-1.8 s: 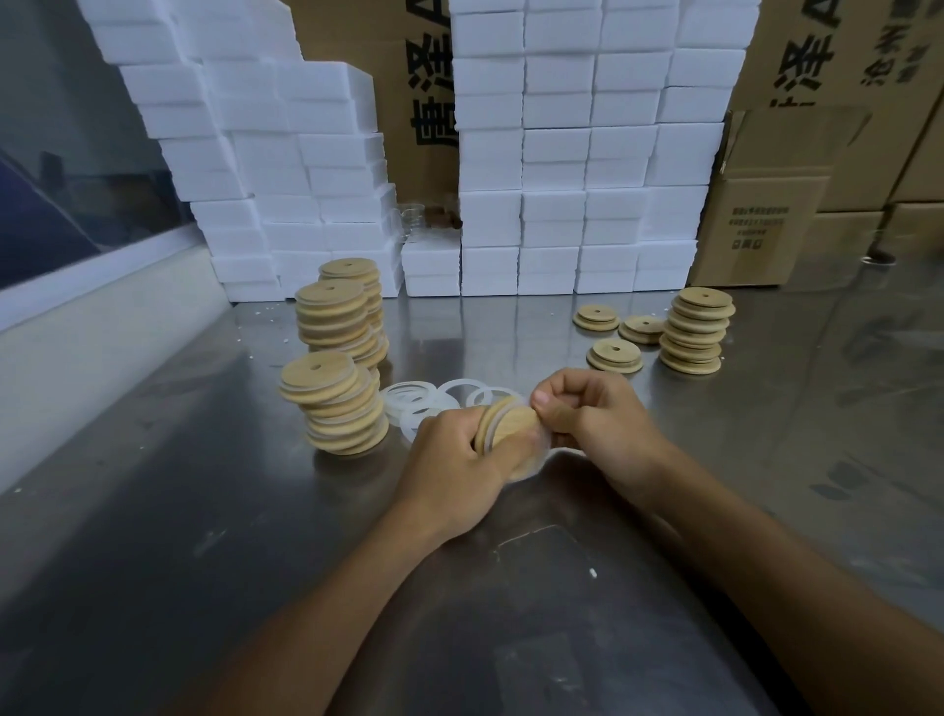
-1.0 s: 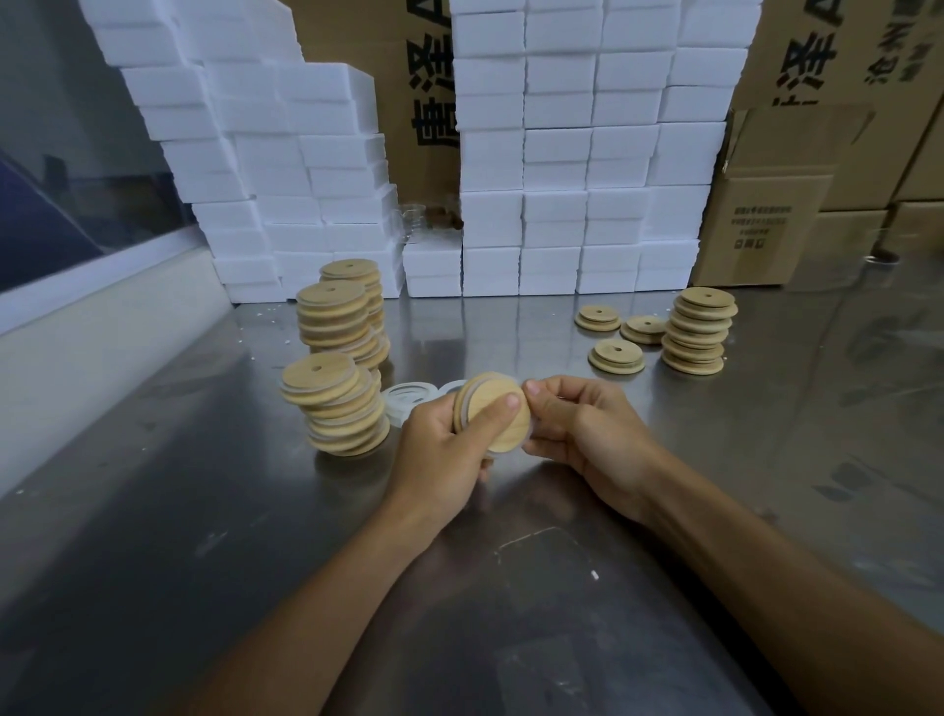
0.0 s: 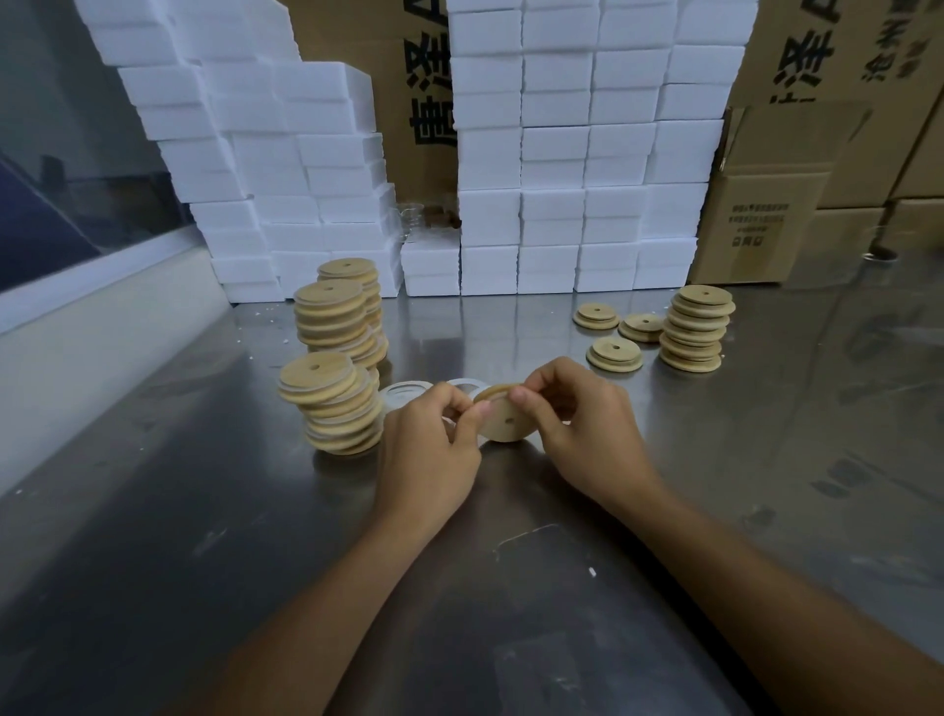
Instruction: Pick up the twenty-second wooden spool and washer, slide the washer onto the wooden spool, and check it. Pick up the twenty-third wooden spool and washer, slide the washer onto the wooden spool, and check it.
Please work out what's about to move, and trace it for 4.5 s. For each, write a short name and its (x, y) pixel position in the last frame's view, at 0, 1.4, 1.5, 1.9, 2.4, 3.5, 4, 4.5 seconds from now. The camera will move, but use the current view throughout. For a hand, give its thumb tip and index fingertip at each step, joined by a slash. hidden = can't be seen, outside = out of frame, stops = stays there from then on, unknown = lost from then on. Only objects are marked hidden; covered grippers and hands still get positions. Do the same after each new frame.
round wooden spool: (504, 413) (485, 360) (483, 370) (496, 386) (499, 375) (322, 339) (326, 357) (326, 357)
translucent white washer: hidden (485, 360) (483, 370) (491, 373) (499, 378) (322, 342) (326, 361) (326, 361)
left hand: (483, 398)/(476, 418) (465, 390)/(465, 396) (447, 383)/(447, 387) (453, 405)/(460, 410) (457, 384)/(464, 398) (320, 384)/(347, 367) (441, 372)/(444, 385) (453, 413)/(444, 423)
right hand: (514, 387)/(521, 394) (511, 380)/(517, 386) (513, 388)/(518, 395) (525, 375)/(528, 382) (540, 358)/(531, 367) (537, 374)/(526, 386) (547, 371)/(536, 385) (590, 351)/(610, 327)

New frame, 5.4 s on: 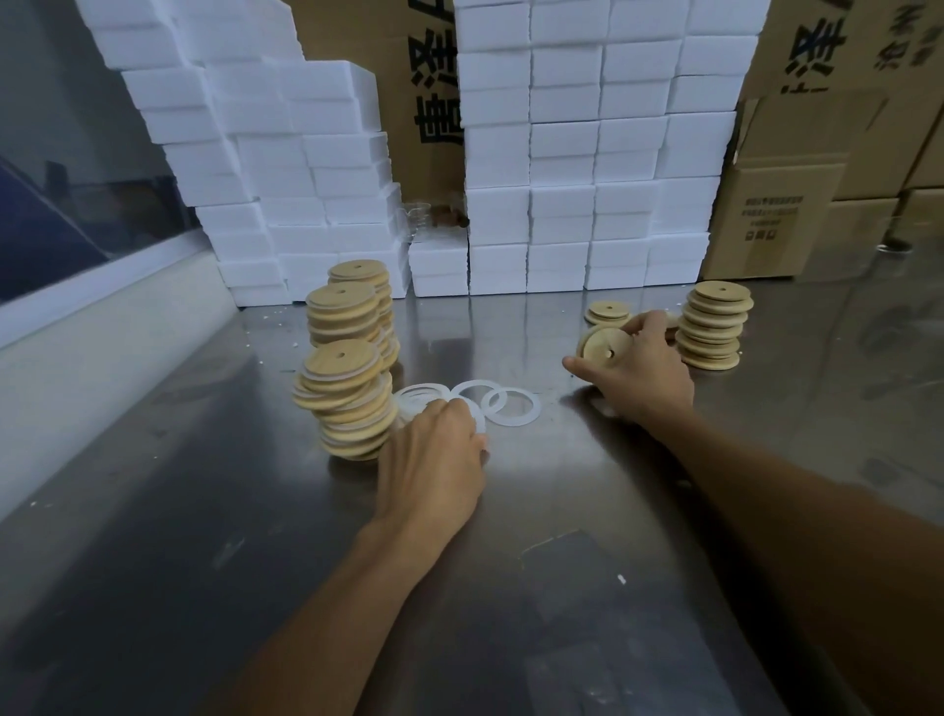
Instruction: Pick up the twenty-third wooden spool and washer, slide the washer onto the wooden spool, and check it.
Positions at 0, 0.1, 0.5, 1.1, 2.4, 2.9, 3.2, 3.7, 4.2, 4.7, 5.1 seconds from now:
round wooden spool: (606, 351) (602, 365) (581, 377) (525, 429) (524, 426) (531, 428) (513, 424) (506, 412) (520, 436) stops
translucent white washer: (457, 418) (467, 411) (510, 425) (517, 424) (517, 422) (523, 422) (521, 427) (506, 411) (520, 435) (534, 441) (532, 437)
left hand: (481, 422)/(464, 436) (487, 425)/(475, 433) (497, 398)/(507, 402) (486, 392)/(486, 402) (475, 408)/(475, 417) (510, 419)/(491, 407) (529, 402)/(510, 425) (513, 385)/(495, 414) (539, 427)/(514, 462) (545, 419)/(524, 452) (538, 414)/(524, 438)
right hand: (568, 356)/(628, 336) (583, 345)/(625, 334) (594, 350)/(582, 369) (525, 380)/(530, 392) (532, 398)/(540, 408) (544, 397)/(536, 400) (530, 387)/(530, 399) (524, 383)/(524, 396) (525, 392)/(515, 397) (537, 384)/(529, 400) (538, 378)/(526, 411)

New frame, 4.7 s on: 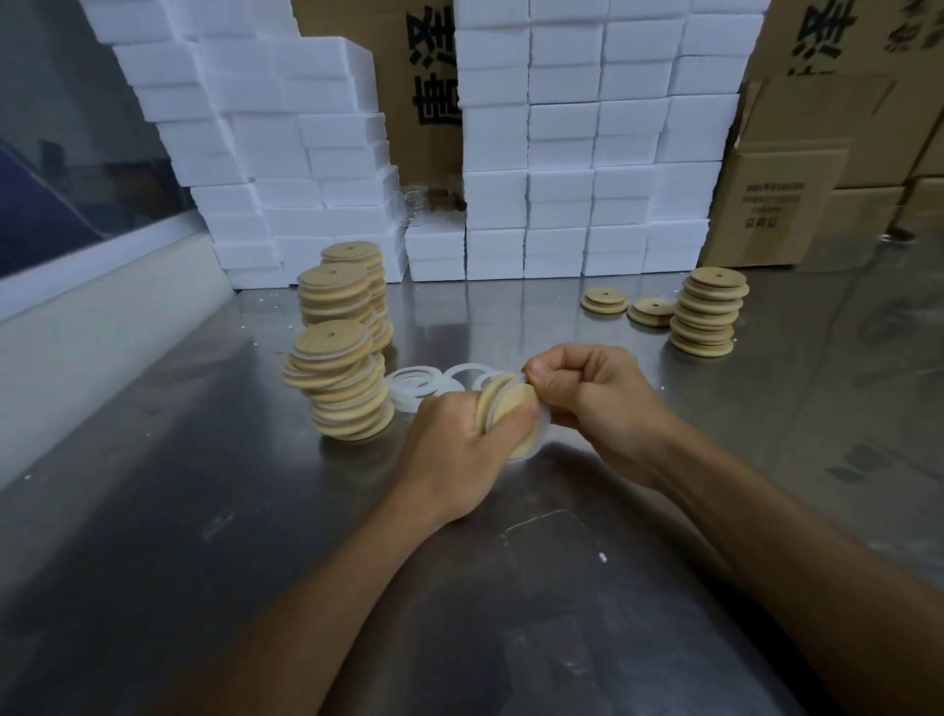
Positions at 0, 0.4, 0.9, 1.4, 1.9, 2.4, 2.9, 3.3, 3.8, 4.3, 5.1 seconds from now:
round wooden spool: (507, 413) (504, 408) (499, 409) (507, 416) (501, 409) (492, 395) (495, 397) (495, 401) (493, 404) (482, 387) (493, 371)
translucent white washer: (518, 419) (516, 415) (508, 415) (517, 420) (511, 413) (503, 396) (505, 396) (502, 400) (496, 405) (484, 387) hidden
left hand: (531, 400)/(512, 433) (525, 395)/(512, 420) (528, 393)/(509, 430) (533, 405)/(514, 440) (527, 392)/(515, 425) (513, 381)/(516, 412) (518, 376)/(523, 420) (524, 392)/(511, 414) (516, 397)/(518, 399) (505, 380)/(499, 385) (480, 382)/(480, 414)
right hand: (526, 366)/(518, 381) (527, 360)/(513, 392) (519, 368)/(516, 386) (521, 376)/(519, 393) (528, 369)/(518, 390) (521, 360)/(510, 388) (521, 362)/(520, 386) (521, 366)/(513, 391) (521, 369)/(511, 394) (510, 378)/(515, 387) (518, 361)/(513, 362)

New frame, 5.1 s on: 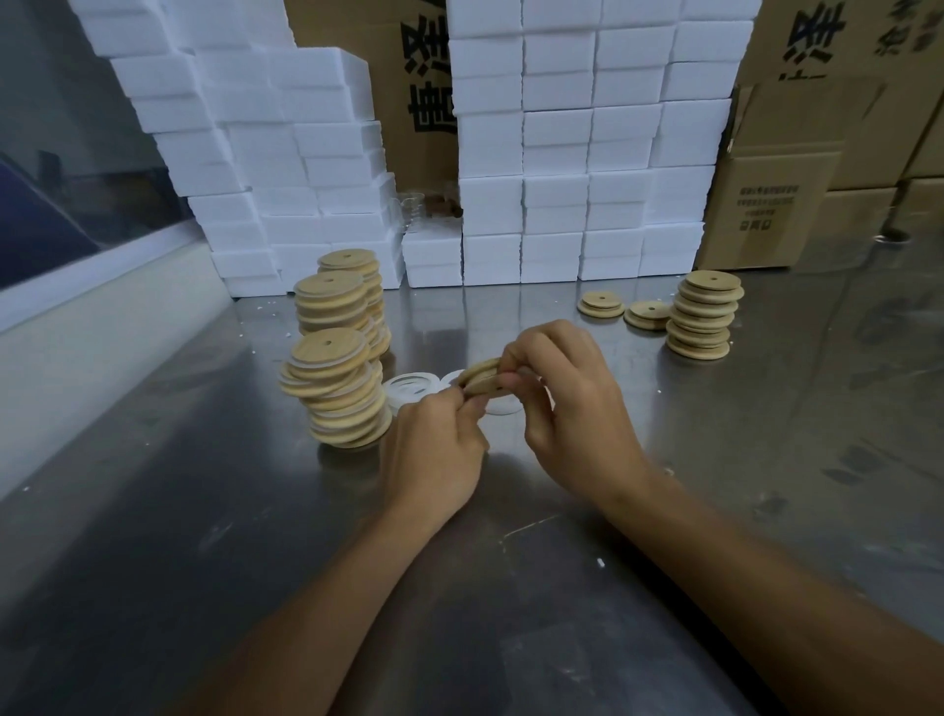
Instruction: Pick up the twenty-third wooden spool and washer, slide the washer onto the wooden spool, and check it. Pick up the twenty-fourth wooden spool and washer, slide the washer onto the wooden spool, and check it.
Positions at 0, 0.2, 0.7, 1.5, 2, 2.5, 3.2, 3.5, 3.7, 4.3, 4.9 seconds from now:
round wooden spool: (329, 350) (329, 350) (329, 350) (329, 350) (329, 350) (424, 393) (475, 430) stops
round wooden spool: (488, 378) (512, 383) (506, 379) (367, 299) (344, 324) (472, 438) (505, 489) stops
translucent white washer: hidden hidden hidden (367, 300) (345, 327) (472, 459) (507, 524) stops
round wooden spool: (600, 304) (600, 304) (600, 304) (600, 304) (600, 304) (600, 304) (600, 304) (600, 304) (600, 304) (584, 308) (568, 348)
left hand: (476, 389)/(477, 420) (489, 399)/(491, 442) (479, 391)/(495, 434) (367, 330)/(421, 346) (351, 342)/(401, 344) (358, 342)/(408, 354) (508, 424)/(477, 439) (512, 422)/(481, 444) (488, 406)/(473, 426) (514, 424)/(509, 416) (514, 419)/(499, 397)
right hand: (514, 368)/(509, 369) (532, 357)/(531, 359) (531, 354)/(529, 363) (524, 354)/(517, 398) (520, 360)/(516, 403) (522, 360)/(517, 403) (588, 342)/(579, 365) (584, 331)/(592, 315) (582, 316)/(593, 294) (573, 310)/(591, 310) (519, 367)/(563, 333)

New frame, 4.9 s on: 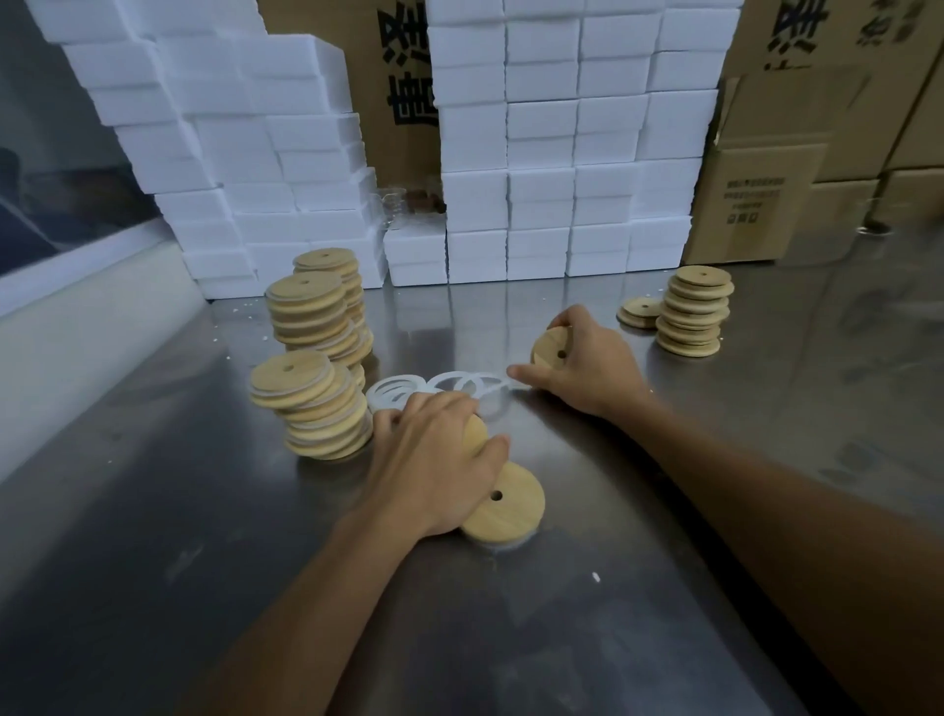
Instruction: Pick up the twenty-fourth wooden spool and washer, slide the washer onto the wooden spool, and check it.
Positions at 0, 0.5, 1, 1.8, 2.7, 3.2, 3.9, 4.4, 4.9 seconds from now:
round wooden spool: (558, 351) (549, 375) (520, 377) (486, 398) (487, 407) (490, 405) (480, 418) (482, 398) (489, 395)
translucent white washer: (490, 394) (490, 394) (512, 387) (482, 391) (481, 391) (484, 400) (479, 415) (479, 390) (485, 387)
left hand: (503, 425)/(487, 401) (474, 408)/(476, 394) (474, 372)/(474, 375) (456, 389)/(451, 386) (444, 392)/(442, 395) (444, 380)/(449, 393) (481, 382)/(478, 394) (463, 370)/(477, 381) (468, 383)/(476, 392)
right hand: (507, 369)/(552, 332) (539, 372)/(543, 333) (534, 348)/(504, 361) (499, 363)/(491, 365) (502, 364)/(502, 368) (506, 373)/(504, 378) (490, 375)/(489, 378) (504, 363)/(507, 373) (513, 361)/(513, 369)

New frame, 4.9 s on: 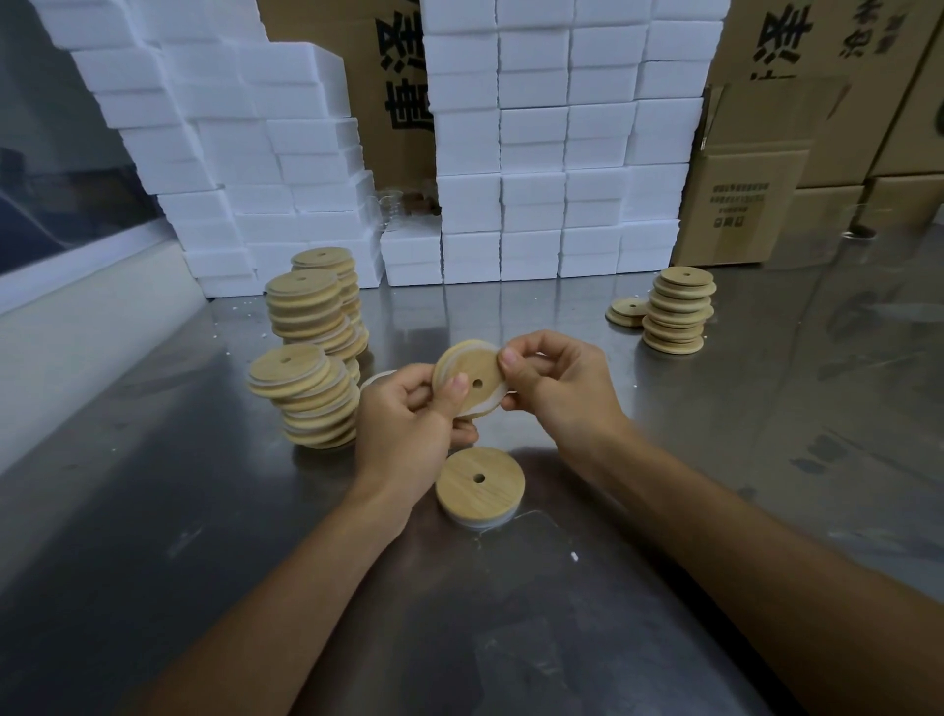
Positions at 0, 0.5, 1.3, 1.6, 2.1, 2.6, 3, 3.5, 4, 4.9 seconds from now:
round wooden spool: (470, 379) (454, 380) (461, 384) (462, 389) (462, 389) (465, 381) (467, 368) (467, 368) (451, 340) (365, 306)
translucent white washer: (474, 379) (460, 384) (465, 385) (467, 392) (466, 392) (466, 383) (467, 370) hidden hidden (367, 307)
left hand: (457, 375)/(464, 383) (467, 368)/(461, 379) (475, 386)/(464, 385) (485, 392)/(467, 394) (477, 392)/(470, 386) (477, 381)/(472, 370) (472, 369)/(451, 327) (432, 358)/(434, 357) (432, 374)/(436, 363) (311, 316)/(321, 341)
right hand: (500, 354)/(500, 362) (487, 352)/(487, 361) (494, 356)/(489, 365) (486, 353)/(489, 363) (491, 354)/(489, 369) (498, 349)/(494, 367) (504, 348)/(500, 356) (478, 352)/(488, 344) (473, 355)/(485, 357) (512, 347)/(509, 367)

